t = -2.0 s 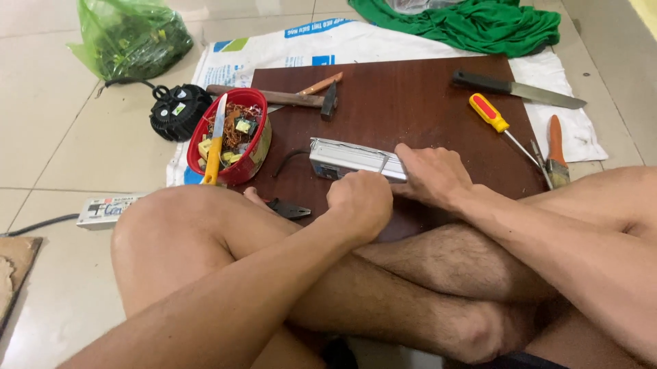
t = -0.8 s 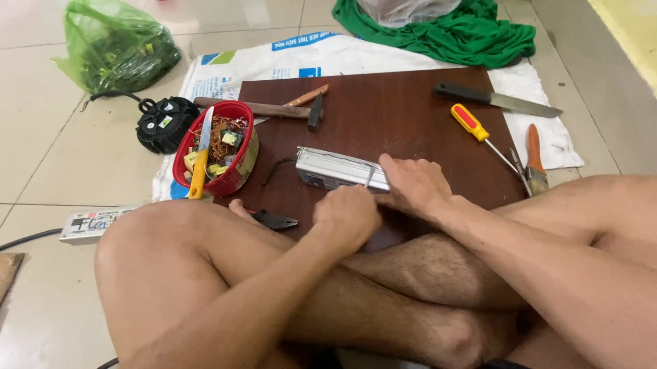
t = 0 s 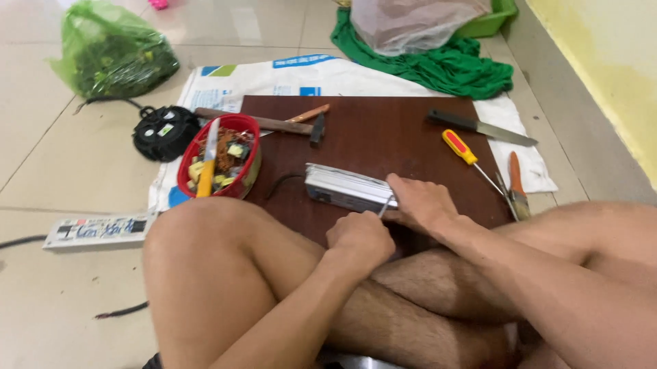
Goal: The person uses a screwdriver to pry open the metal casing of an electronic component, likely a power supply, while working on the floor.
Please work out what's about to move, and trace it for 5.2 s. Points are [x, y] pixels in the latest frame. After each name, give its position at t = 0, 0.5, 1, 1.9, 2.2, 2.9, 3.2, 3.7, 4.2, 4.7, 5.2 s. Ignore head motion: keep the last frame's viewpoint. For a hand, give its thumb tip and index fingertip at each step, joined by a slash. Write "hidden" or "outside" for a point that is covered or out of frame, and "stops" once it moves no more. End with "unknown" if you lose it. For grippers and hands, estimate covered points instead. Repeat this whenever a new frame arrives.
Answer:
silver metal power supply: [355, 190] [360, 192] [360, 208] [357, 205] [356, 203] [356, 198] [356, 194] [355, 192] stops
flat screwdriver with cream handle: [382, 212] [371, 207] [366, 221] [372, 213] [370, 218] [371, 209] [378, 199] [377, 200] [373, 205] [375, 202] [387, 194]
left hand: [382, 228]/[368, 238] [377, 226]/[367, 218] [365, 229]/[354, 236] [379, 217]/[362, 234] [378, 224]/[356, 238] [376, 213]/[360, 230] [376, 197]/[381, 218] [380, 201]/[377, 224] [375, 218]/[358, 226] [371, 220]/[359, 230] [394, 193]/[400, 214]
right hand: [391, 215]/[396, 194] [395, 223]/[404, 195] [405, 238]/[406, 208] [398, 226]/[398, 205] [395, 225]/[400, 201] [396, 224]/[399, 201] [395, 220]/[399, 199] [396, 221]/[400, 198] [390, 220]/[399, 200] [392, 220]/[400, 196] [393, 215]/[401, 194]

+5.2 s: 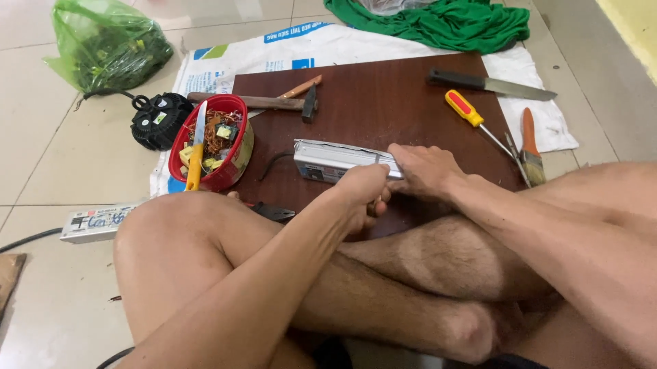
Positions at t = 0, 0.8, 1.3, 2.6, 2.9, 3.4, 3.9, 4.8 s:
silver metal power supply: [349, 163] [349, 160] [347, 156] [348, 163] [345, 163] [331, 178] [338, 181] [341, 183]
flat screwdriver with cream handle: [376, 165] [376, 170] [379, 165] [376, 177] [378, 172] [341, 190] [345, 191] [352, 197]
left hand: [383, 164]/[391, 185] [385, 179]/[381, 209] [391, 168]/[395, 193] [376, 193]/[367, 208] [389, 173]/[390, 195] [357, 202]/[336, 201] [350, 204]/[342, 196] [352, 206]/[337, 216]
right hand: [390, 187]/[398, 164] [393, 184]/[398, 161] [395, 181]/[396, 159] [395, 185]/[395, 163] [395, 188]/[398, 164] [366, 202]/[378, 173] [374, 173]/[386, 180] [394, 209]/[395, 181]

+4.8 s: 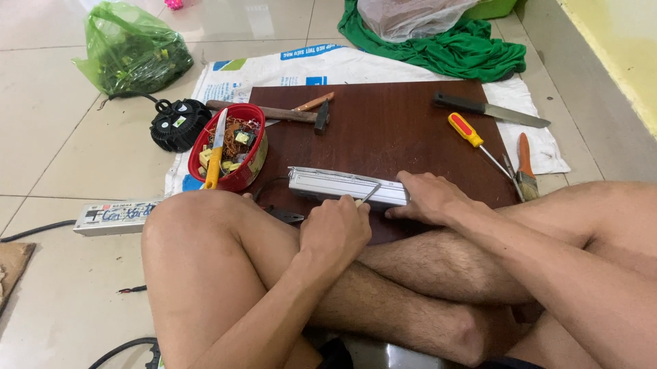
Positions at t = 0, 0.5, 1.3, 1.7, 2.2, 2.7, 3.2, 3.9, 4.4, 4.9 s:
silver metal power supply: [350, 189] [350, 185] [351, 182] [350, 181] [351, 166] [353, 173] [346, 192] [344, 190] stops
flat screwdriver with cream handle: [361, 201] [374, 199] [371, 195] [372, 192] [381, 179] [377, 193] [374, 200] stops
left hand: [361, 209]/[346, 218] [378, 205]/[368, 222] [377, 200]/[362, 215] [382, 215]/[371, 230] [387, 179]/[394, 193] [372, 200]/[360, 213] [371, 213]/[362, 227] [367, 211]/[350, 221] [372, 210]/[361, 220] [376, 208]/[365, 221]

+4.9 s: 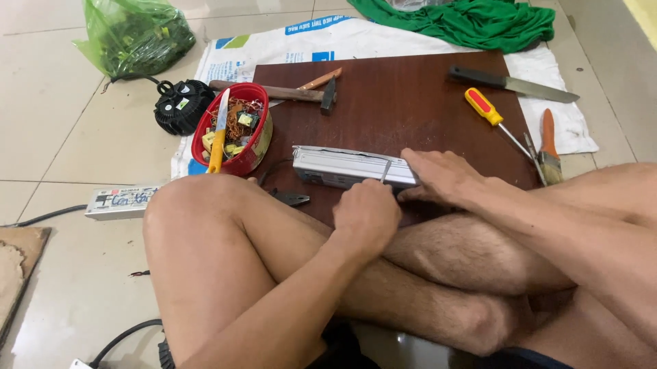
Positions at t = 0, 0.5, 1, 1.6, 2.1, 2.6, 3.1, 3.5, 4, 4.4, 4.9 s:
silver metal power supply: [354, 169] [357, 163] [358, 154] [357, 156] [356, 158] [356, 155] [354, 159] [360, 163] [360, 161] [360, 162] [359, 167]
flat screwdriver with cream handle: [383, 179] [391, 168] [387, 169] [390, 169] [393, 169] [395, 166] [397, 167] [392, 186] [394, 185] [392, 178] [396, 171]
left hand: [386, 192]/[375, 204] [394, 171]/[404, 188] [382, 195]/[375, 202] [396, 188]/[386, 200] [399, 191]/[401, 203] [406, 167]/[405, 189] [408, 174]/[415, 188] [406, 190]/[398, 207] [412, 197]/[397, 212] [403, 192]/[377, 199] [397, 175]/[388, 202]
right hand: [409, 198]/[410, 171] [413, 194]/[410, 166] [406, 193]/[413, 168] [413, 193]/[414, 165] [409, 190]/[414, 167] [412, 187]/[415, 165] [413, 193]/[414, 169] [412, 193]/[417, 171] [419, 189]/[423, 167] [409, 196]/[413, 169] [411, 197]/[414, 169]

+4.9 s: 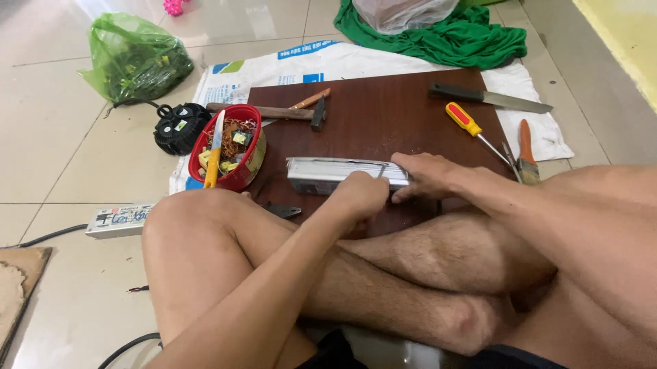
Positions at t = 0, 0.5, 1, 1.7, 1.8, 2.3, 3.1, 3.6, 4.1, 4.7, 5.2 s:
silver metal power supply: [347, 175] [351, 181] [355, 176] [353, 170] [352, 169] [351, 163] [352, 158] stops
flat screwdriver with cream handle: [380, 177] [374, 189] [378, 181] [381, 176] [382, 174] [381, 169] [384, 167] [382, 166] [386, 166] stops
left hand: [380, 181]/[374, 207] [375, 196]/[364, 204] [377, 190]/[363, 202] [383, 178]/[377, 200] [385, 178]/[380, 199] [386, 186]/[370, 195] [387, 183]/[374, 196] [373, 187]/[365, 191] [387, 182]/[381, 195] [395, 176]/[387, 193] [385, 192]/[377, 196]
right hand: [397, 202]/[399, 175] [396, 198]/[402, 166] [395, 193]/[409, 165] [397, 194]/[403, 170] [396, 193]/[404, 168] [397, 188]/[400, 165] [401, 187]/[405, 163] stops

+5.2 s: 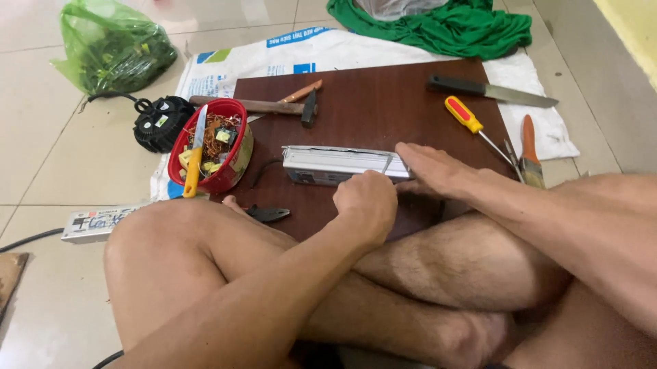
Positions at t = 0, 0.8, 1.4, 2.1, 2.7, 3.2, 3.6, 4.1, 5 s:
silver metal power supply: [346, 165] [347, 164] [350, 165] [328, 174] [332, 169] [332, 169] [332, 169] [332, 169] [343, 172]
flat screwdriver with cream handle: [384, 171] [394, 166] [369, 194] [400, 182] [389, 185] [400, 197] [393, 191] [383, 199] [373, 189]
left hand: [380, 200]/[371, 203] [404, 184]/[399, 199] [385, 205]/[367, 209] [415, 188]/[417, 202] [378, 181]/[397, 186] [400, 198]/[412, 202] [413, 210]/[401, 217] [389, 206]/[382, 213] [377, 194]/[368, 205]
right hand: [400, 192]/[403, 161] [409, 187]/[409, 161] [399, 184]/[412, 163] [408, 183]/[418, 164] [418, 162]/[438, 155] [399, 179]/[398, 187] [391, 179]/[397, 193] [398, 162]/[415, 155] [393, 190]/[412, 164]

